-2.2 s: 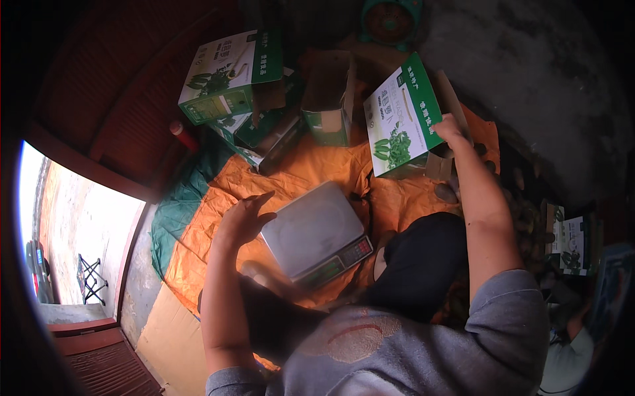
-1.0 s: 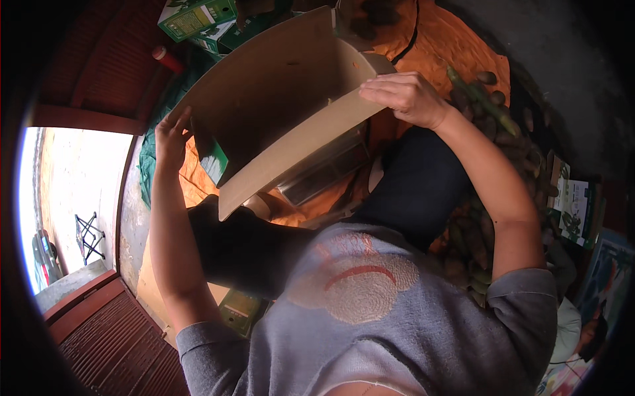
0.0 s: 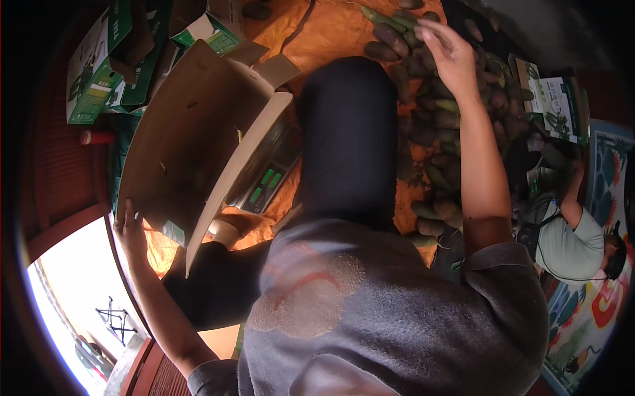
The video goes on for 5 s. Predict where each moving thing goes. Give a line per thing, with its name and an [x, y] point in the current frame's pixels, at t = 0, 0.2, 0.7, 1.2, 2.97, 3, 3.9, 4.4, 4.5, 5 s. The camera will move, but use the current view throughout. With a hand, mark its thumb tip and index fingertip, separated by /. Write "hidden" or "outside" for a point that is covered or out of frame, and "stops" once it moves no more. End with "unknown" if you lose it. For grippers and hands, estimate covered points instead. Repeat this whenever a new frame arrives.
green and white cardboard box: hidden hidden hidden hidden [564, 240] [564, 240] [564, 240] [385, 0] outside outside
left hand: [132, 206]/[130, 197] [129, 203]/[126, 192] [112, 251]/[101, 243] [102, 194]/[102, 179] [91, 187]/[89, 171] [89, 197]/[85, 179] [117, 260]/[117, 246] [117, 250]/[116, 238] [123, 255]/[120, 238] [126, 247]/[125, 231]
right hand: [418, 35]/[414, 25] [416, 107]/[417, 98] [390, 164]/[406, 155] [437, 140]/[447, 133] outside [390, 21]/[392, 12] [391, 131]/[411, 129] [421, 50]/[428, 50] [414, 47]/[418, 45] [379, 7]/[379, 3]

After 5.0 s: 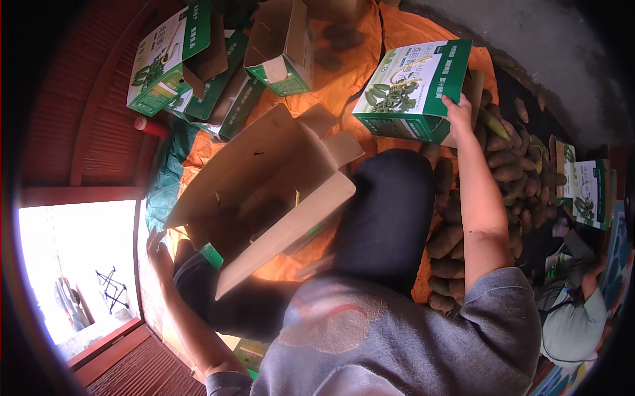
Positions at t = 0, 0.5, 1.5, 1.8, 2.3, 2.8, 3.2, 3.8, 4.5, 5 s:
green and white cardboard box: [260, 193] [260, 193] [260, 193] [260, 193] [260, 193] [266, 211] [269, 217] [261, 212] [270, 192] [270, 192]
green and white cardboard box: [417, 91] [390, 61] [369, 68] stops
green and white cardboard box: hidden hidden [550, 318] [550, 318] [550, 318] [550, 318] [550, 318] [550, 318] [483, 171] [490, 153]
large purple-green radish: hidden hidden [428, 198] [430, 194] [443, 94] [264, 189] [280, 192] hidden hidden hidden
left hand: [160, 246]/[164, 232] [161, 244]/[164, 231] [165, 241]/[170, 231] [165, 239]/[169, 228] [160, 192]/[161, 179] [196, 196]/[195, 194] [195, 200]/[195, 199] [185, 194]/[187, 185] [130, 226]/[126, 203] [130, 232]/[125, 212]
right hand: [443, 94]/[445, 89] [403, 39]/[407, 32] [420, 206]/[437, 206] [418, 203]/[436, 202] [443, 129]/[452, 99] [283, 196]/[275, 161] [287, 200]/[272, 182] [251, 194]/[232, 175] [501, 223]/[508, 229] [510, 164]/[511, 158]

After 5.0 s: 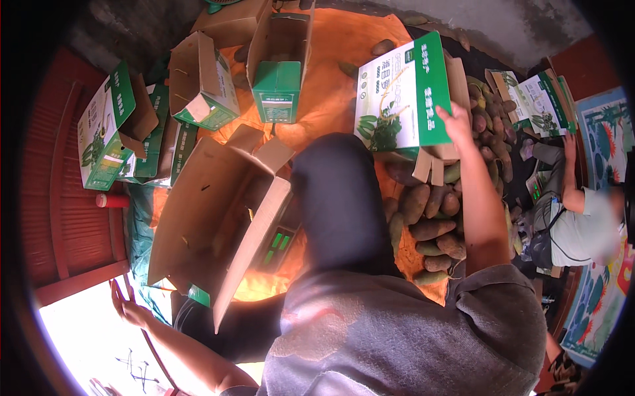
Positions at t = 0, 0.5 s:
green and white cardboard box: [409, 104] [346, 72]
right hand: [438, 107]/[438, 101] [340, 16]/[346, 3]

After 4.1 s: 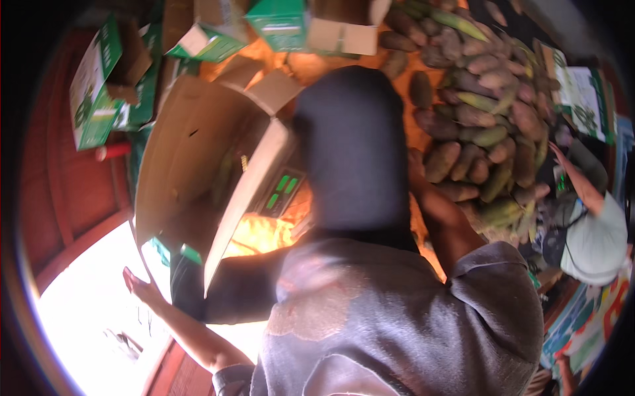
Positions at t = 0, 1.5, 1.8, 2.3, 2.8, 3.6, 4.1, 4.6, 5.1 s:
green and white cardboard box: [213, 168] [218, 186] [227, 185] [227, 190] [217, 170] stops
brown radish: hidden [198, 182] [213, 193] hidden hidden hidden hidden hidden hidden
plump brown radish: hidden hidden hidden hidden hidden hidden hidden [427, 128] [405, 112]
left hand: [137, 264]/[130, 258] [141, 215]/[141, 208] [146, 213]/[146, 207] [146, 218]/[145, 211] [107, 233]/[104, 221] [139, 273]/[132, 260] [139, 269]/[133, 257] [135, 267]/[131, 255] [135, 260]/[128, 249]
right hand: [402, 169]/[402, 151] [215, 179]/[184, 165] [226, 196]/[211, 188] [190, 198]/[176, 192] [425, 111]/[424, 102] [474, 162]/[487, 153] [477, 177]/[486, 165] [429, 139]/[445, 129] [413, 163]/[416, 158]

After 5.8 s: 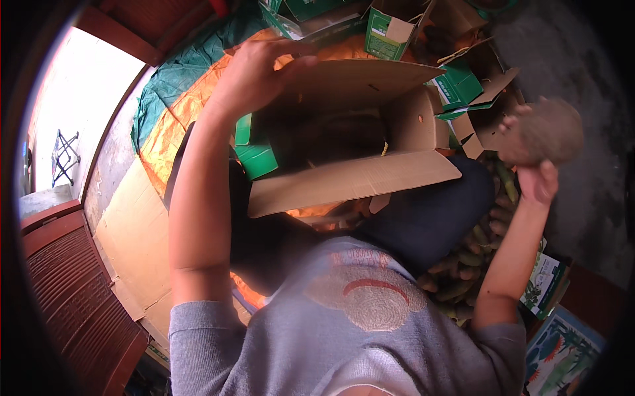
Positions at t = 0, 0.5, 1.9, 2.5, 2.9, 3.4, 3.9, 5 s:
plump brown radish: [544, 134] [354, 116] [365, 112] stops
large reddish-brown radish: hidden hidden [435, 248] [431, 240] [449, 233] [477, 219] [514, 199] [342, 140]
left hand: [309, 59]/[309, 46] [303, 72]/[303, 65] [525, 341]/[527, 340] [523, 332]/[531, 331] [515, 345]/[531, 345] [468, 384]/[475, 386] outside [236, 43]/[252, 38]
right hand: [544, 166]/[529, 106] [369, 132]/[358, 97] [428, 245]/[430, 259] [423, 227]/[420, 246] [434, 177]/[437, 196] [462, 197]/[467, 208] [506, 204]/[510, 201] [359, 146]/[351, 117]

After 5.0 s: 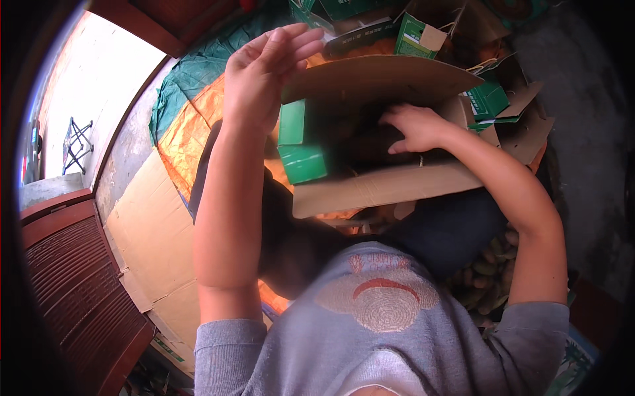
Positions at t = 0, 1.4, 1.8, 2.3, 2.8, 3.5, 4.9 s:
green and white cardboard box: [377, 137] [377, 137] [377, 137] [377, 137] [382, 123] [375, 132] [345, 122]
large reddish-brown radish: [375, 142] [387, 146] [387, 146] [387, 146] [387, 146] [387, 146] hidden
tapered brown radish: hidden [460, 239] [452, 250] [521, 226] [435, 108] hidden hidden
left hand: [283, 31]/[299, 28] [180, 26]/[183, 28] [191, 26]/[202, 33] [253, 12]/[257, 9] [331, 80]/[318, 69] [316, 75]/[312, 68] [216, 85]/[215, 87]
right hand: [395, 149]/[387, 119] [457, 253]/[470, 250] [446, 259]/[462, 251] [524, 227]/[535, 222] [448, 110]/[455, 88] [539, 199]/[543, 193] [439, 292]/[448, 281]

